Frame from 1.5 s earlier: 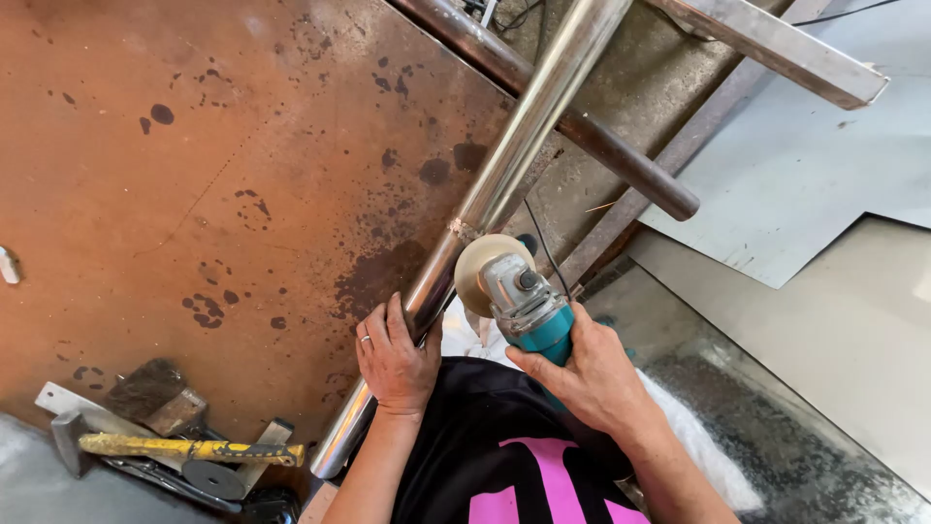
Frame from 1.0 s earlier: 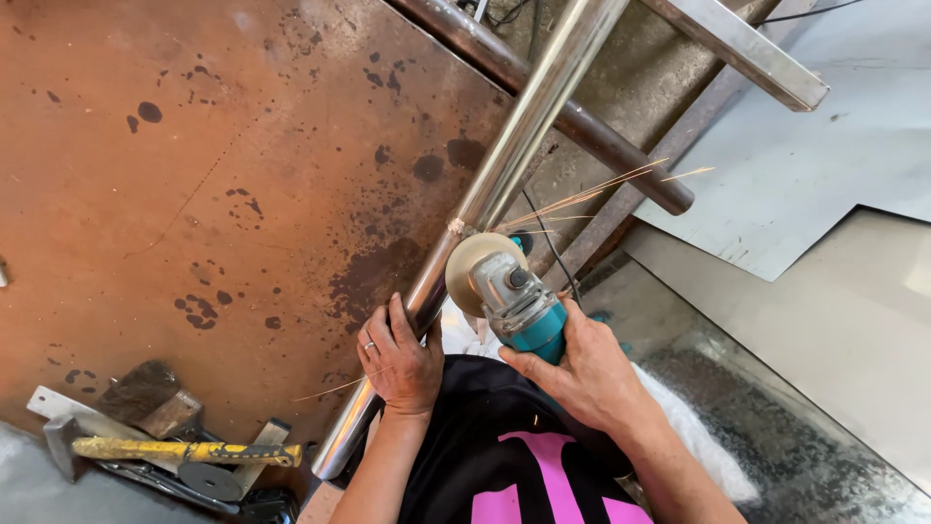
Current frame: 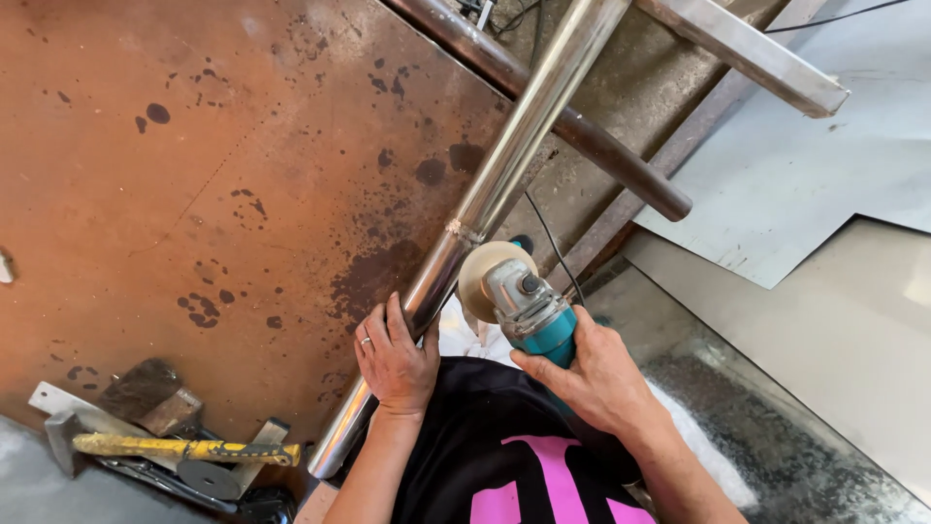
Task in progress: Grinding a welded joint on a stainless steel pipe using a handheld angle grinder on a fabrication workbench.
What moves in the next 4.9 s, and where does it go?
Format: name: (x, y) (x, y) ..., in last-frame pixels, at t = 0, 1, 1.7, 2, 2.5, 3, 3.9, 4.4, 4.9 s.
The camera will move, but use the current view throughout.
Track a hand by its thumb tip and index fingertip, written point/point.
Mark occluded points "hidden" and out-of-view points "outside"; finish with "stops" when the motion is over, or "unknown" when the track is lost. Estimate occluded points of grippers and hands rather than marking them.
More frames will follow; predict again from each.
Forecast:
left hand: (434, 315)/(391, 292) (434, 316)/(391, 291) (436, 318)/(396, 290) (440, 316)/(396, 288) (441, 315)/(398, 283) stops
right hand: (518, 358)/(554, 330) (513, 347)/(547, 320) (517, 349)/(546, 320) (525, 352)/(556, 324) (519, 352)/(552, 320) (517, 349)/(543, 310) (528, 352)/(551, 318) stops

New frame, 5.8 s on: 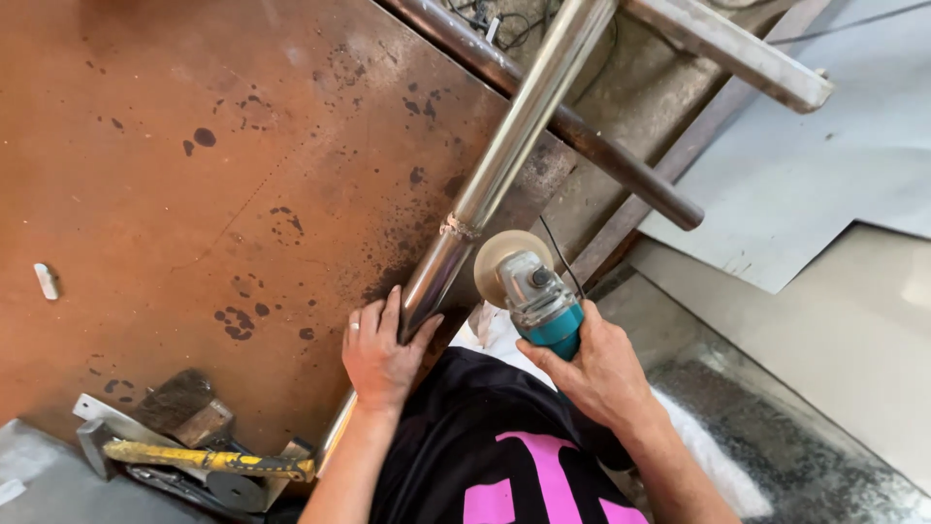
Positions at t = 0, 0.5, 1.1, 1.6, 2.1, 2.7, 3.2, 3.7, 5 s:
teal angle grinder: (543, 309) (518, 300) (541, 296) (559, 227) (529, 220) (506, 222) (482, 213) (481, 208) (474, 212)
stainless steel pipe with welded cross legs: (458, 230) (457, 227) (465, 225) (484, 220) (483, 226) (468, 230) (460, 227) (456, 227) (453, 225)
left hand: (438, 318)/(395, 288) (438, 316)/(394, 288) (443, 309)/(400, 287) (457, 295)/(404, 287) (436, 289)/(402, 286) (447, 282)/(400, 291) stops
right hand: (522, 345)/(562, 319) (499, 342)/(545, 316) (519, 336)/(561, 306) (545, 275)/(603, 235) (525, 267)/(573, 213) (510, 268)/(548, 209) (489, 259)/(525, 198) (490, 256)/(526, 194) (482, 258)/(515, 196)

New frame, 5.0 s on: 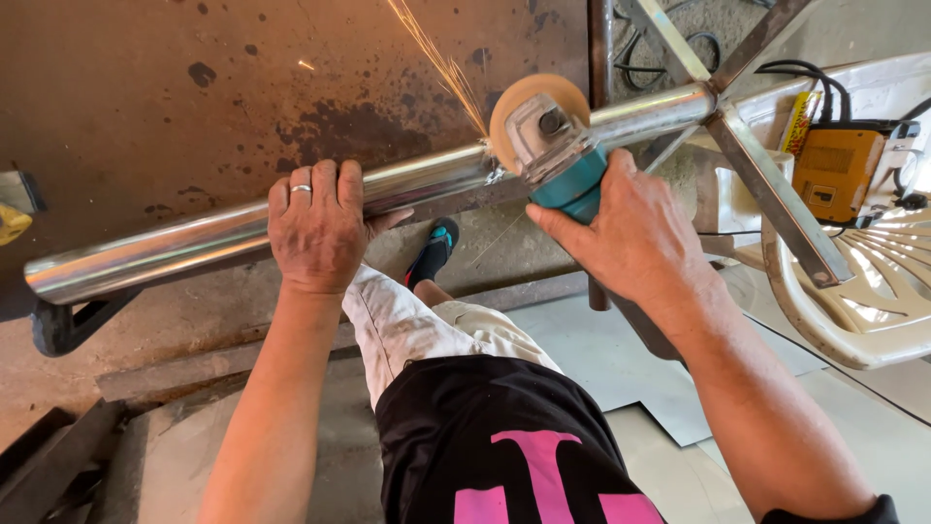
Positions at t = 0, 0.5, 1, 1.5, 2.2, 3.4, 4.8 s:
stainless steel pipe with welded cross legs: (486, 162) (485, 159) (483, 160) (486, 158) (487, 157) (492, 143) (488, 138)
left hand: (407, 208)/(347, 164) (409, 211)/(349, 171) (407, 209)/(347, 168) (410, 211)/(348, 171) (409, 210)/(351, 169) (411, 199)/(356, 153) (416, 194)/(362, 139)
right hand: (531, 215)/(607, 191) (531, 209)/(607, 183) (529, 210)/(605, 184) (537, 196)/(613, 167) (534, 200)/(611, 172) (536, 207)/(612, 197) (516, 200)/(588, 204)

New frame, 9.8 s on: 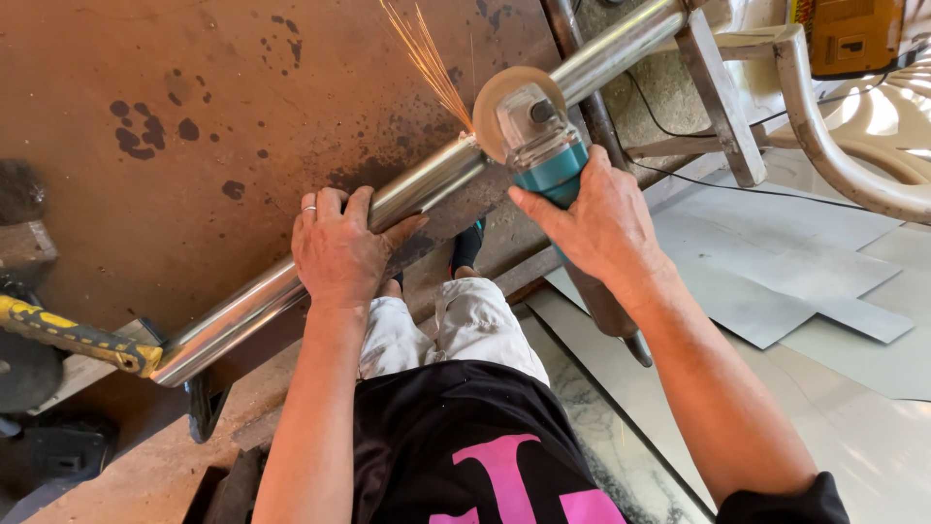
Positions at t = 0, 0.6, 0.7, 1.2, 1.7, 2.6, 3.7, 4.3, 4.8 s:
teal angle grinder: (550, 160) (544, 158) (546, 153) (551, 152) (544, 158) (589, 165) (586, 166) (588, 159) (586, 158)
stainless steel pipe with welded cross legs: (471, 150) (468, 149) (469, 149) (469, 147) (464, 148) (508, 148) (505, 152) stops
left hand: (419, 225)/(368, 192) (419, 224)/(366, 193) (419, 223)/(366, 191) (415, 227)/(365, 190) (410, 226)/(363, 188) (452, 224)/(409, 197) stops
right hand: (515, 198)/(579, 178) (513, 196)/(577, 175) (510, 191)/(575, 170) (517, 188)/(580, 171) (511, 197)/(572, 176) (557, 197)/(613, 184) stops

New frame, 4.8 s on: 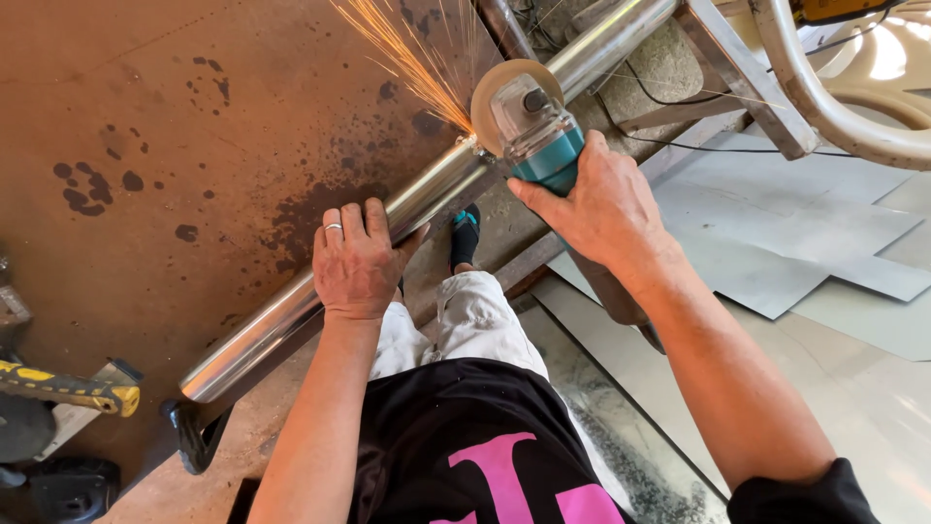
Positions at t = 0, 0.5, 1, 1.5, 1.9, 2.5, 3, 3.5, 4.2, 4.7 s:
right hand: (514, 190)/(581, 168) (509, 186)/(576, 160) (516, 194)/(579, 171) (516, 192)/(577, 170) (518, 188)/(579, 168) (514, 192)/(567, 154) (519, 187)/(573, 164) (518, 186)/(570, 163) (518, 191)/(571, 161) (530, 191)/(585, 168)

